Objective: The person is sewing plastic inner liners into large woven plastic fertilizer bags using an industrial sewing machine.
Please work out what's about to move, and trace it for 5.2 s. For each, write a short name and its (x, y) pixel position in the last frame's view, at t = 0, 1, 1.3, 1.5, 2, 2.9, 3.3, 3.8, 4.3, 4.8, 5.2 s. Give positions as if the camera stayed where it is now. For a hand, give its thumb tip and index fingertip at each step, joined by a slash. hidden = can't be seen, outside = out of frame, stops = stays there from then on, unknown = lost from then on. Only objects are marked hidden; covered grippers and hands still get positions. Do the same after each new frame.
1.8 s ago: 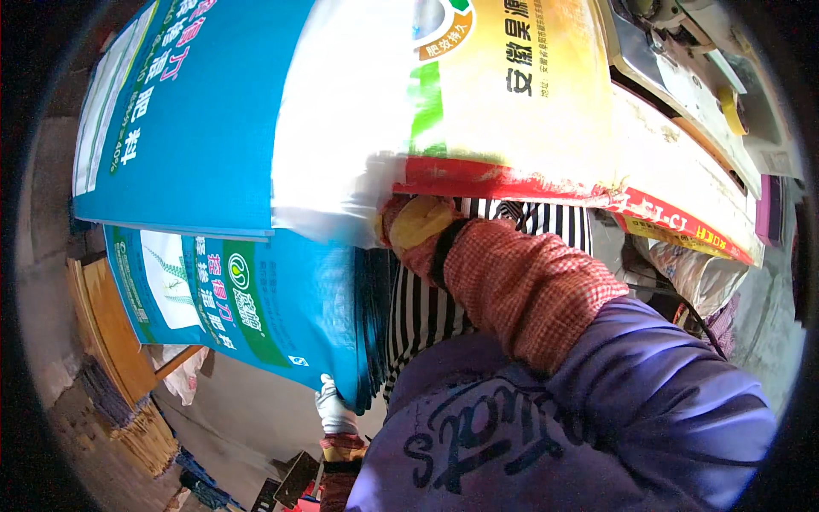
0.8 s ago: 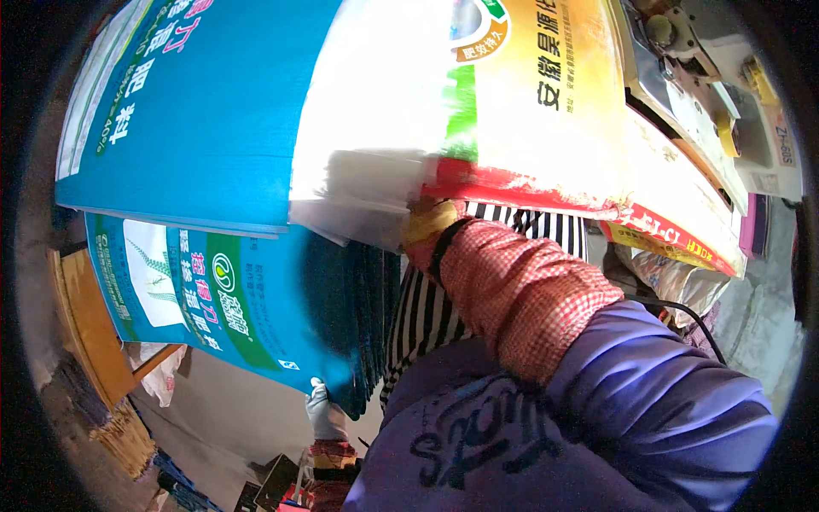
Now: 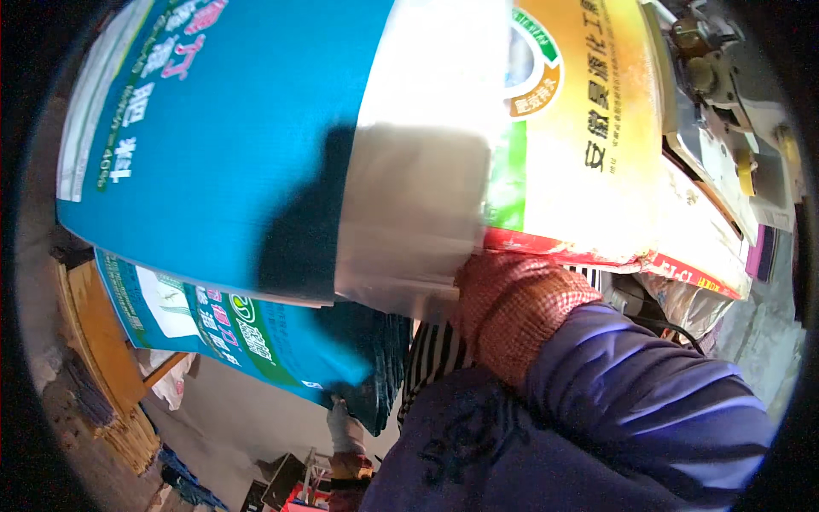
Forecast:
blue woven fertilizer bag with clear liner: (230, 147) (192, 48) (171, 56) (168, 58) (173, 43) (190, 46) (183, 95) (249, 66) (467, 124) (399, 151) (478, 226)
blue woven fertilizer bag with clear liner: (237, 326) (142, 327) (142, 327) (142, 327) (142, 327) (142, 327) (142, 327) (142, 327) hidden hidden hidden
left hand: (332, 397)/(344, 391) (360, 64)/(341, 68) (332, 38)/(327, 57) (309, 23)/(310, 48) (178, 35)/(190, 32) (467, 301)/(456, 230) outside unknown
right hand: (425, 238)/(428, 225) (515, 134)/(493, 126) (377, 29)/outside (355, 10)/outside (366, 96)/(403, 89) outside (270, 97)/(228, 55) (342, 301)/(335, 285) (681, 222)/(691, 195) (671, 213)/(665, 181) (646, 305)/(640, 290)

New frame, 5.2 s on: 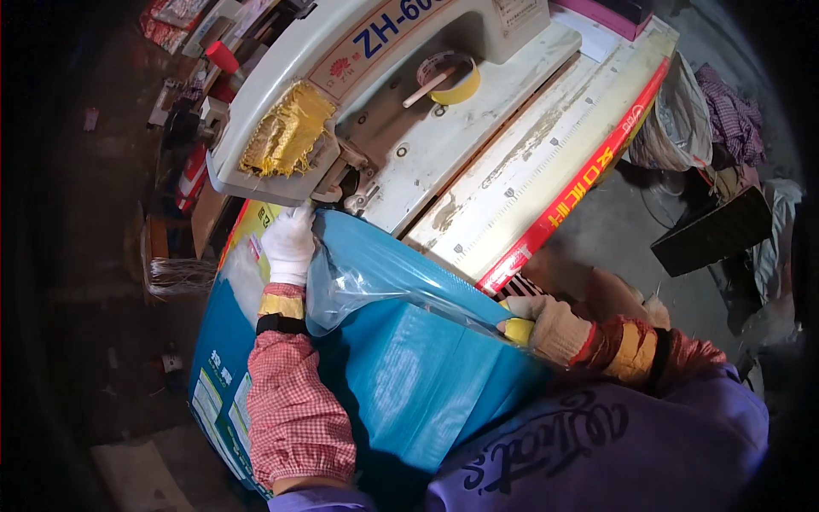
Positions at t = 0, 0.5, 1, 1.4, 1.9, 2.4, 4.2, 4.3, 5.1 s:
blue woven fertilizer bag with clear liner: (403, 378) (379, 376) (320, 321) (335, 339) (283, 301) (269, 329) (244, 319) (230, 294) (227, 306)
left hand: (306, 214)/(308, 207) (310, 251)/(313, 240) (239, 174)/(230, 157) (310, 250)/(308, 250) (327, 436)/(269, 421) (450, 451)/(432, 449) (456, 411)/(444, 402) (444, 415)/(426, 384) (410, 326)/(403, 328)
right hand: (507, 329)/(494, 323) (511, 342)/(506, 327) (369, 257)/(377, 258) (351, 262)/(353, 259) (383, 226)/(381, 219) (381, 308)/(389, 300) (382, 242)/(383, 253) (353, 265)/(358, 266) (360, 256)/(360, 245)

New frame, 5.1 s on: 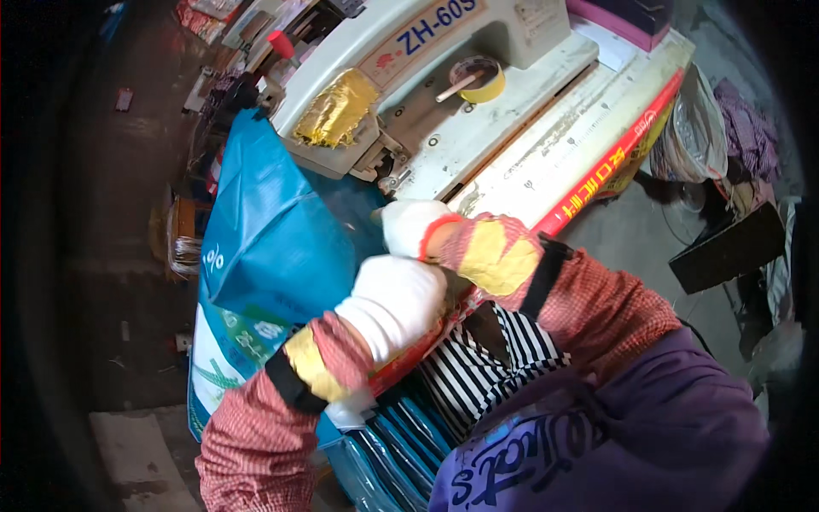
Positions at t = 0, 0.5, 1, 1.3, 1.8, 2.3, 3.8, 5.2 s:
blue woven fertilizer bag with clear liner: (262, 262) (211, 287) (226, 383) (278, 421) (289, 438) (279, 414) (260, 433) (396, 485)
left hand: (431, 296)/(424, 297) (294, 362)/(295, 362) (212, 430)/(158, 396) (274, 485)/(264, 477) (430, 471)/(424, 468) (377, 424)/(367, 425) (313, 483)/(325, 470) (518, 472)/(517, 470)
right hand: (391, 233)/(392, 224) (358, 236)/(340, 218) (334, 383)/(331, 368) (427, 501)/(400, 498) (361, 352)/(353, 344) (327, 349)/(325, 342) (304, 322)/(290, 316) (418, 370)/(422, 372)

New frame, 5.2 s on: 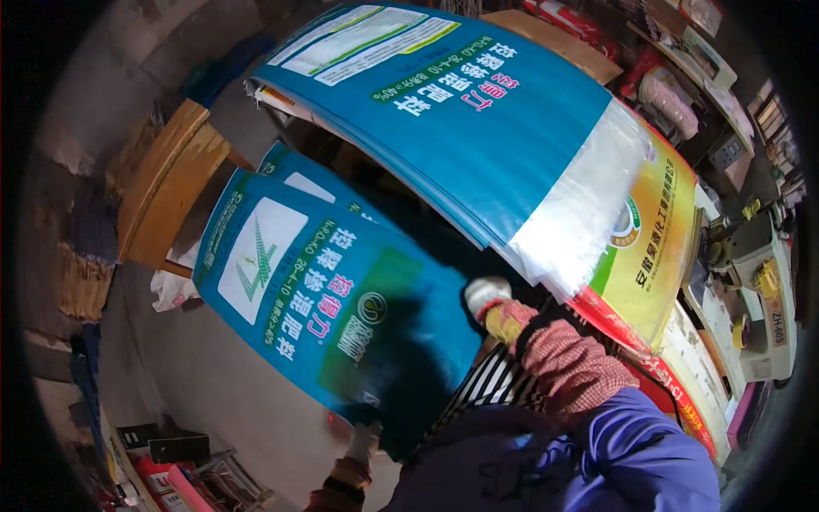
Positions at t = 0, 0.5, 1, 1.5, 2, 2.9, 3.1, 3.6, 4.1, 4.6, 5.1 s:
blue woven fertilizer bag with clear liner: (335, 307) (345, 297) (368, 278) (377, 281) (392, 282) (392, 282) hidden hidden hidden hidden hidden
blue woven fertilizer bag with clear liner: (454, 102) (454, 102) (454, 102) (454, 102) (454, 102) (459, 92) (459, 93) (455, 87) (464, 91) (505, 115) (451, 139)
left hand: (370, 420)/(369, 416) (364, 415)/(368, 424) (368, 393)/(350, 396) (354, 389)/(328, 381) (450, 371)/(455, 365) (546, 195)/(538, 184) (548, 169)/(539, 171) (548, 136)/(538, 138) (575, 179)/(556, 167) (664, 266)/(661, 241) (649, 166)/(653, 167)
right hand: (503, 292)/(498, 296) (479, 293)/(486, 297) (500, 270)/(507, 261) (492, 268)/(501, 263) (505, 282)/(514, 280) (618, 227)/(612, 211) (599, 191)/(597, 180) (540, 177)/(544, 186) (594, 116)/(590, 111) (607, 142)/(608, 134) (553, 149)/(548, 130)

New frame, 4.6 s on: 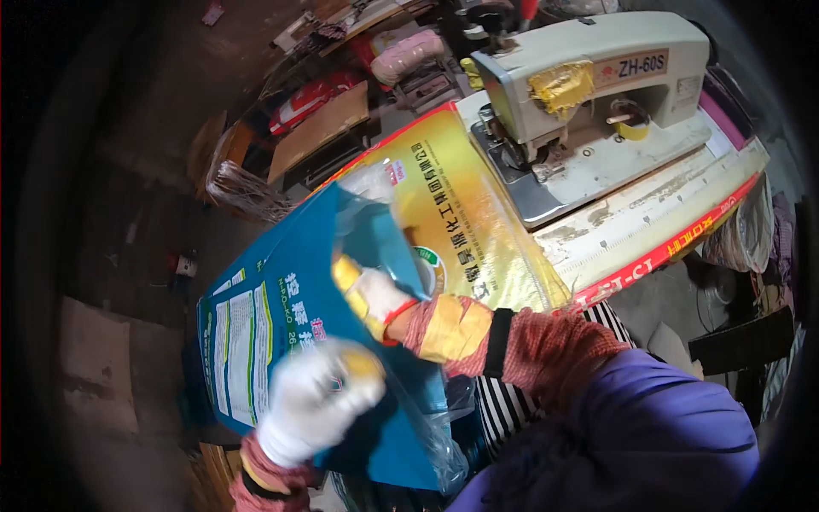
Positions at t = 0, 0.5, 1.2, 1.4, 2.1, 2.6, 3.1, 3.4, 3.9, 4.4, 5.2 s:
blue woven fertilizer bag with clear liner: (307, 320) (312, 359) (321, 332) (374, 336) (402, 339) (416, 399) (461, 375) (462, 370) (460, 374) (451, 386) (446, 378)
left hand: (384, 389)/(370, 373) (363, 254)/(365, 248) (322, 71)/(315, 65) (364, 53)/(360, 49) (433, 64)/(413, 72) (447, 132)/(442, 129) (481, 158)/(491, 134) (473, 152)/(485, 137) (475, 155)/(483, 146) (483, 198)/(493, 190) (500, 179)/(482, 161)
right hand: (337, 278)/(337, 261) (327, 334)/(315, 322) (435, 397)/(414, 389) (525, 402)/(522, 394) (557, 295)/(557, 283) (512, 313)/(500, 303) (605, 309)/(601, 317) (607, 303)/(596, 299) (601, 315)/(597, 315) (604, 348)/(600, 345) (586, 340)/(592, 334)

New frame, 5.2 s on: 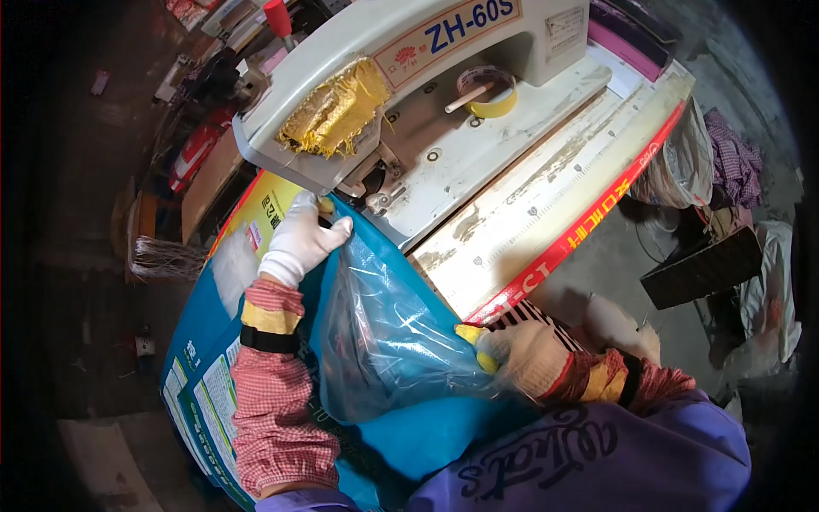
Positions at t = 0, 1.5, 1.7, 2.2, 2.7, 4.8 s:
blue woven fertilizer bag with clear liner: (377, 410) (394, 412) (390, 414) (369, 404) (341, 345) (266, 279)
left hand: (344, 220)/(326, 201) (320, 205)/(322, 200) (327, 195)/(333, 193) (323, 231)/(330, 217) (294, 172)/(294, 167) (447, 443)/(433, 438)
right hand: (482, 372)/(490, 361) (496, 349)/(476, 327) (504, 351)/(486, 326) (493, 338)/(492, 327) (427, 300)/(432, 277) (385, 265)/(378, 277)

